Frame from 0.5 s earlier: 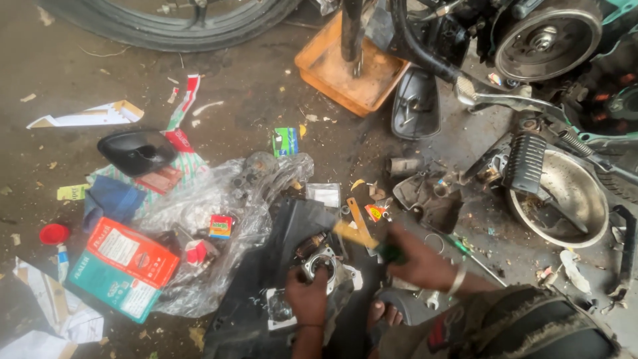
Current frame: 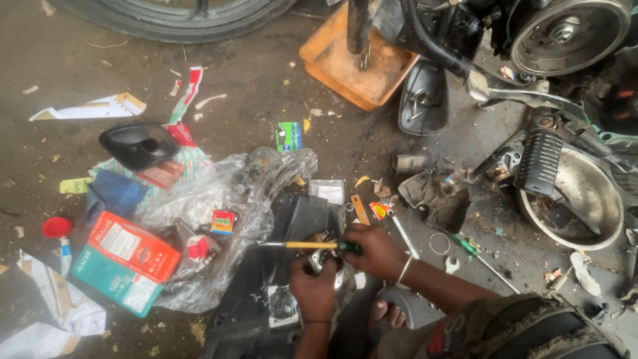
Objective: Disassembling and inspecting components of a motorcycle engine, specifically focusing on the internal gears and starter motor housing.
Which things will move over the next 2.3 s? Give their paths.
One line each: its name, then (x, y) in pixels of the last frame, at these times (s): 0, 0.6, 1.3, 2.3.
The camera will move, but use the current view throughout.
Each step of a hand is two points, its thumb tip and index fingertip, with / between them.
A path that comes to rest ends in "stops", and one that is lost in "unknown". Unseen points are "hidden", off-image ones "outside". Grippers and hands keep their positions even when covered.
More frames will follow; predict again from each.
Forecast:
screwdriver with green handle and yellow shaft: (315, 245) (316, 240) (338, 231) (369, 267)
silver metal starter motor housing: (323, 261) (323, 259) (318, 254) (308, 259)
left hand: (330, 259)/(316, 255) (333, 258)/(321, 259) (320, 255)/(309, 254) (312, 259)/(301, 249)
right hand: (345, 256)/(341, 245) (348, 255)/(350, 246) (365, 254)/(360, 235) (401, 281)/(388, 266)

